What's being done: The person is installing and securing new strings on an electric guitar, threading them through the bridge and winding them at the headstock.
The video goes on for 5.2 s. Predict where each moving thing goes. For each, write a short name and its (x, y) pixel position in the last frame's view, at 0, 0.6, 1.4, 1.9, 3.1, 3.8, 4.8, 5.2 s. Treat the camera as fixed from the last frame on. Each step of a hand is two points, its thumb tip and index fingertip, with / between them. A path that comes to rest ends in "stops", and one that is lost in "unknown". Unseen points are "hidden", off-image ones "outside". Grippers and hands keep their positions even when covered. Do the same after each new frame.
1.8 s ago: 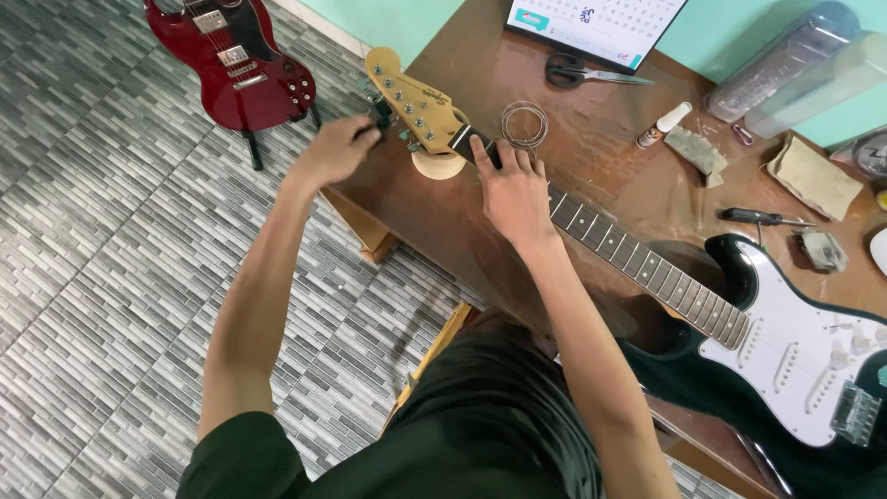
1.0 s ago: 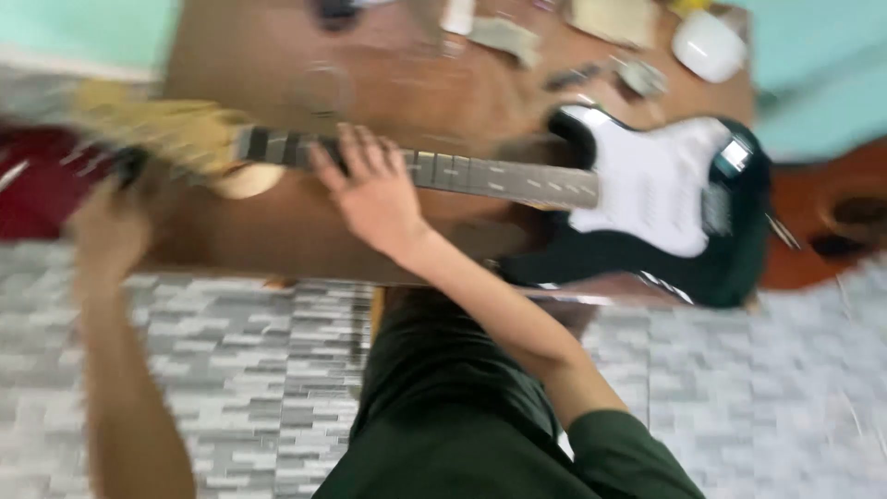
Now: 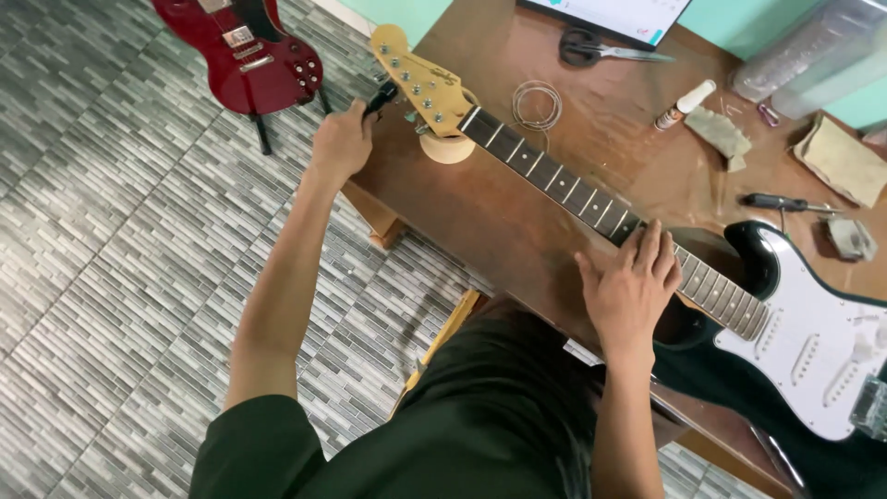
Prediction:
black string winder: (380, 97) (382, 99) (518, 230) (596, 207) (612, 152) (612, 136) (637, 159) (637, 159)
left hand: (380, 119)/(367, 122) (376, 122)/(370, 114) (490, 265)/(503, 236) (393, 86)/(386, 82) (393, 90)/(393, 88) (390, 82)/(398, 98) (527, 374)/(543, 426) (525, 216)/(535, 203)
right hand: (577, 257)/(640, 231) (577, 256)/(640, 230) (544, 219)/(548, 197) (616, 194)/(603, 179) (598, 175)/(611, 168) (619, 142)/(631, 143) (574, 156)/(587, 149) (649, 123)/(652, 121)

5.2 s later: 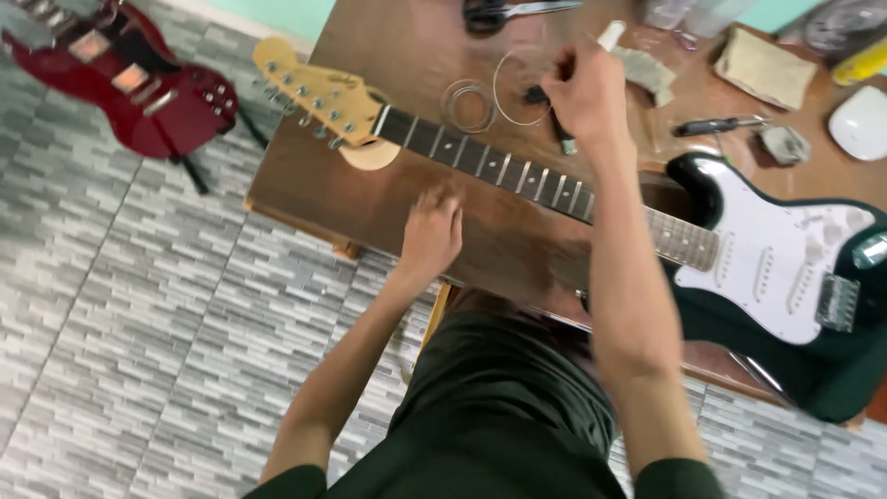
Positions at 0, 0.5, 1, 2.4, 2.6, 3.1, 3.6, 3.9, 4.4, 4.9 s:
metal guitar string: (520, 87) (560, 270) (512, 259) (535, 311) (539, 311) (527, 325) (526, 324) (518, 333) (531, 354) (542, 365)
small coiled guitar string: (468, 107) (460, 189) (440, 198) (405, 190) stops
left hand: (461, 206)/(468, 189) (459, 211)/(459, 209) (411, 220)/(413, 215) (477, 218)/(473, 204) (476, 215)/(473, 215) (537, 290)/(544, 298) (447, 279)/(448, 278) (388, 274)/(393, 270) (523, 316)/(530, 336) (539, 348)/(532, 352)
right hand: (559, 80)/(562, 77) (602, 281)/(609, 259) (542, 262)/(545, 253) (562, 290)/(556, 295) (573, 290)/(569, 292) (558, 300)/(559, 301) (544, 304)/(546, 307) (535, 314)/(535, 313) (552, 337)/(546, 332) (558, 361)/(555, 347)

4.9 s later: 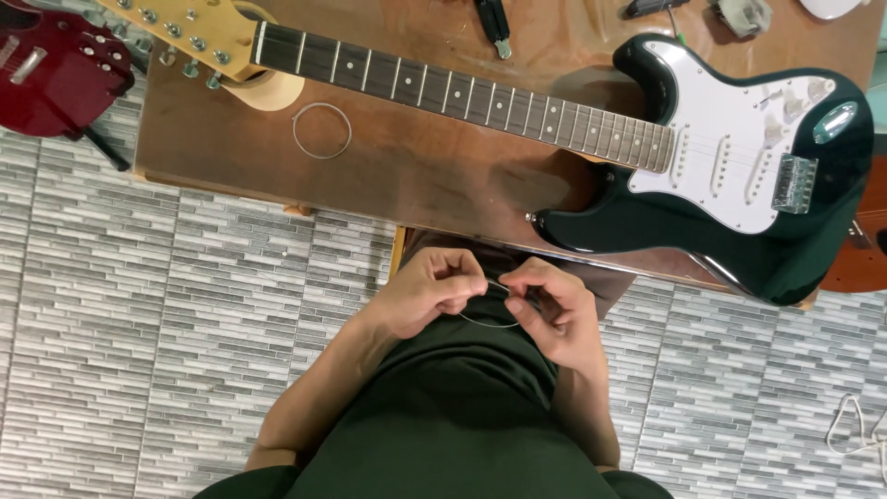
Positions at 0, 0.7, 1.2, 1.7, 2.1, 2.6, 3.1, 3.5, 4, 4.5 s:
metal guitar string: (489, 302) (497, 289) (500, 269) (496, 299) (497, 275) (506, 281) (477, 175) (461, 119) (469, 118) (478, 117)
left hand: (487, 284)/(480, 289) (478, 268)/(488, 263) (492, 267)/(494, 252) (491, 277)/(502, 282) (479, 277)/(481, 264) (472, 284)/(477, 269) (376, 267)/(368, 254) (430, 193)/(429, 161) (441, 178)/(447, 144) (279, 252)/(273, 259)
right hand: (505, 296)/(499, 282) (521, 258)/(516, 260) (520, 253)/(512, 260) (516, 265)/(510, 271) (539, 247)/(520, 263) (541, 238)/(524, 238) (485, 133)/(481, 130) (497, 124)/(503, 118) (470, 181)/(475, 158) (404, 188)/(398, 181)

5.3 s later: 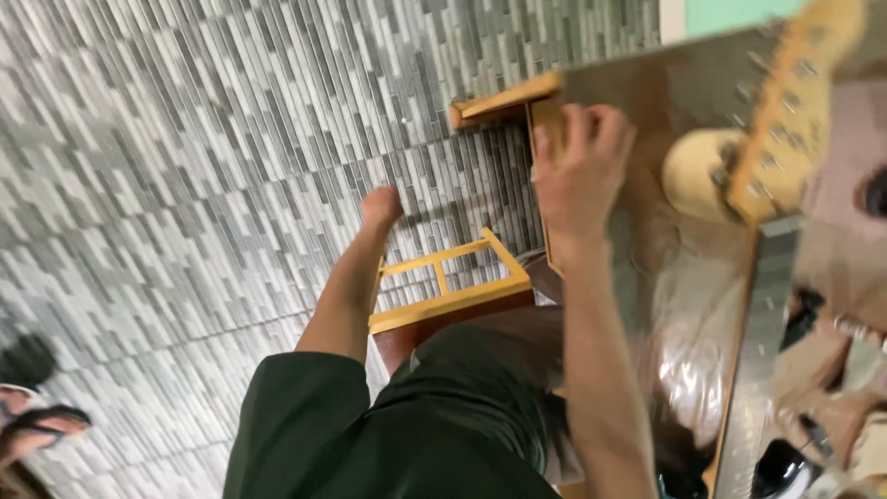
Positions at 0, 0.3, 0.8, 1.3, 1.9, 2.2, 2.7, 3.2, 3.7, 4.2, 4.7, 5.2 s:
metal guitar string: hidden hidden hidden hidden hidden hidden hidden outside outside (840, 368) (838, 342) (843, 341)
left hand: (395, 207)/(392, 204) (371, 165)/(371, 169) (346, 164)/(348, 155) (352, 165)/(353, 165) (408, 138)/(407, 140) (439, 108)/(440, 112) (484, 125)/(479, 139) outside outside (853, 244)/(834, 241) (856, 263)/(850, 252) (666, 494)/(668, 495)
right hand: (536, 130)/(562, 114) (525, 70)/(557, 62) (526, 86)/(570, 80) (556, 140)/(595, 116) (537, 100)/(575, 98) (539, 67)/(568, 59) (518, 175)/(541, 116) outside outside outside/(831, 488) outside (613, 394)/(642, 402)

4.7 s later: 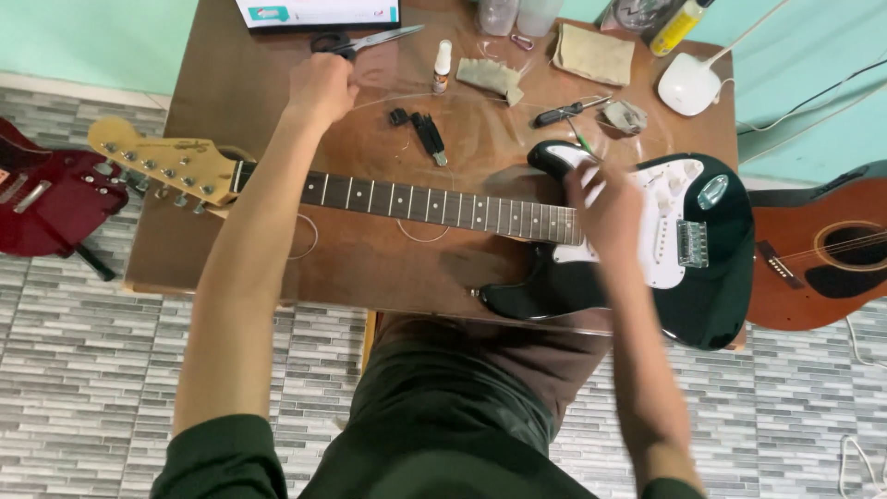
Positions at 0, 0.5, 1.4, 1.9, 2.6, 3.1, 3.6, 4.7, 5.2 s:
metal guitar string: (423, 222) (423, 222) (440, 342) (459, 330) (457, 334) (443, 323) (426, 326) (474, 342) (462, 332)
metal guitar string: (443, 91) (401, 110) stops
left hand: (353, 84)/(344, 87) (385, 323)/(390, 320) (429, 345)/(435, 338) (445, 349)/(444, 329) (453, 378)/(460, 363) (418, 345)/(431, 330) (373, 335)/(396, 337) (446, 361)/(447, 351) (418, 338)/(433, 340)
right hand: (570, 179)/(567, 168) (404, 297)/(416, 276) (466, 361)/(469, 361) (474, 353)/(471, 347) (463, 346)/(458, 346) (441, 339)/(434, 340) (454, 319)/(447, 317) (521, 359)/(503, 356) (510, 361)/(501, 356)

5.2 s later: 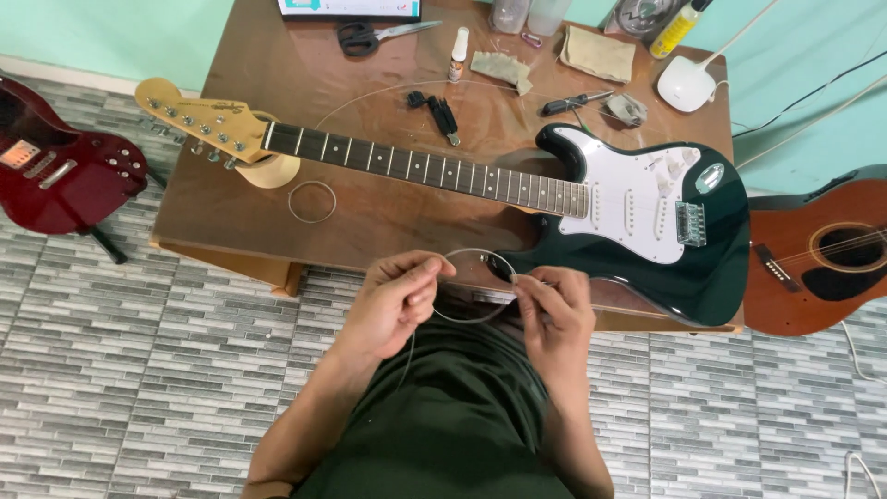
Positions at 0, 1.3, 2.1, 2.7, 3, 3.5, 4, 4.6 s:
metal guitar string: (471, 286) (486, 288) (483, 307) (488, 289) (474, 295) (476, 287) (545, 317) (521, 307)
left hand: (435, 262)/(449, 265) (470, 299)/(482, 298) (463, 289)/(468, 291) (471, 296)/(483, 297) (428, 283)/(451, 281) (454, 306)/(458, 303) (423, 343)/(433, 344) (381, 308)/(361, 340)
right hand: (520, 284)/(512, 278) (507, 302)/(502, 267) (515, 321)/(507, 314) (509, 291)/(510, 259) (524, 355)/(540, 331) (504, 282)/(502, 285) (668, 342)/(661, 343) (690, 316)/(699, 322)

